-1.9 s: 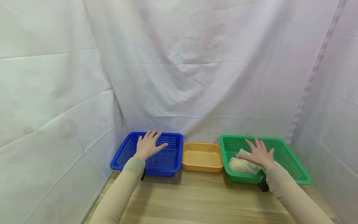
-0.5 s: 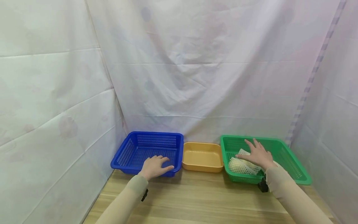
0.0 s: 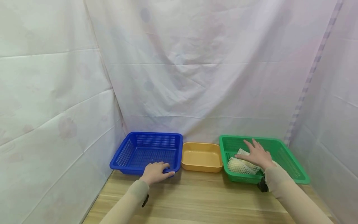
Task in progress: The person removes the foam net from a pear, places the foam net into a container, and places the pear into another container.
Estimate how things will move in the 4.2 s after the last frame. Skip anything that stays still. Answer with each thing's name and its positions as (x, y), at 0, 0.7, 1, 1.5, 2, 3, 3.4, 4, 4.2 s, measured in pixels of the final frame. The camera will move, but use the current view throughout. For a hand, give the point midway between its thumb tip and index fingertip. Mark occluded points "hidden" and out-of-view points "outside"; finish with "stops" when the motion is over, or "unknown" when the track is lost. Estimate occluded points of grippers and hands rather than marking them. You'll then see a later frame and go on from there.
white foam net: (239, 166) (239, 166) (239, 166) (239, 166) (234, 165) stops
right hand: (242, 149) (237, 153) (236, 157) (235, 165) stops

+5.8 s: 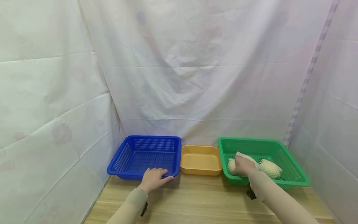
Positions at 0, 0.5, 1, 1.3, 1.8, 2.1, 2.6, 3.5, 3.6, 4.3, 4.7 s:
yellow pear: (233, 166) (234, 164) (235, 162) (236, 162) (236, 160) (235, 159) (234, 159) (225, 161) (224, 162) (215, 169) (211, 171)
white foam net: (233, 166) (234, 164) (235, 162) (236, 162) (236, 160) (235, 159) (234, 158) (225, 160) (224, 161) (215, 168) (211, 171)
right hand: (233, 167) (234, 164) (237, 163) (236, 163) (237, 162) (236, 160) (235, 159) (226, 162) (225, 162) (215, 170) (212, 173)

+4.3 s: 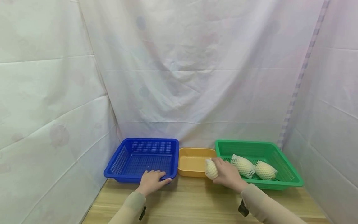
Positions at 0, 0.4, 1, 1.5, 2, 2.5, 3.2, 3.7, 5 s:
yellow pear: (212, 170) (209, 173) (205, 179) (203, 184) (202, 192) stops
white foam net: (212, 169) (209, 172) (205, 178) (203, 184) (202, 191) stops
left hand: (168, 179) (168, 179) (167, 179) (168, 179) (168, 179) (168, 178) (170, 178) (175, 176) (191, 182)
right hand: (213, 171) (209, 174) (206, 181) (205, 187) (204, 195) stops

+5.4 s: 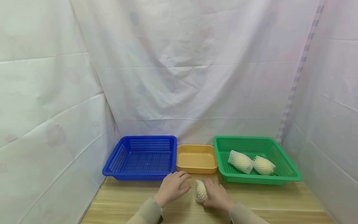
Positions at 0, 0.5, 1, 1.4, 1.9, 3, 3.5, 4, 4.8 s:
left hand: (191, 183) (195, 191) (197, 194) (198, 193) (200, 191) (203, 193) stops

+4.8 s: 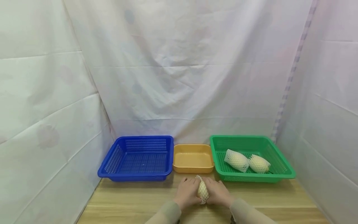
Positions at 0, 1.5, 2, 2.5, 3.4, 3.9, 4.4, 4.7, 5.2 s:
yellow pear: (202, 190) (200, 189) (201, 190) (202, 189) (200, 188) (198, 187) (194, 187) (193, 188) (191, 189)
left hand: (201, 193) (199, 193) (201, 193) (202, 192) (200, 190) (197, 190) (194, 190) (192, 191) (190, 191)
right hand: (203, 192) (204, 192) (207, 192) (206, 190) (205, 188) (206, 189) (209, 188) stops

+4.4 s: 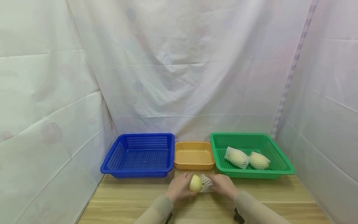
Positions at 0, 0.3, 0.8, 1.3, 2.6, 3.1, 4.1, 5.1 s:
white foam net: (207, 183) (208, 183) (208, 183) (208, 182) (202, 171) (200, 163) (195, 158) (195, 159)
right hand: (209, 184) (210, 185) (211, 185) (213, 185) (208, 172) (204, 163) (199, 157) (198, 160)

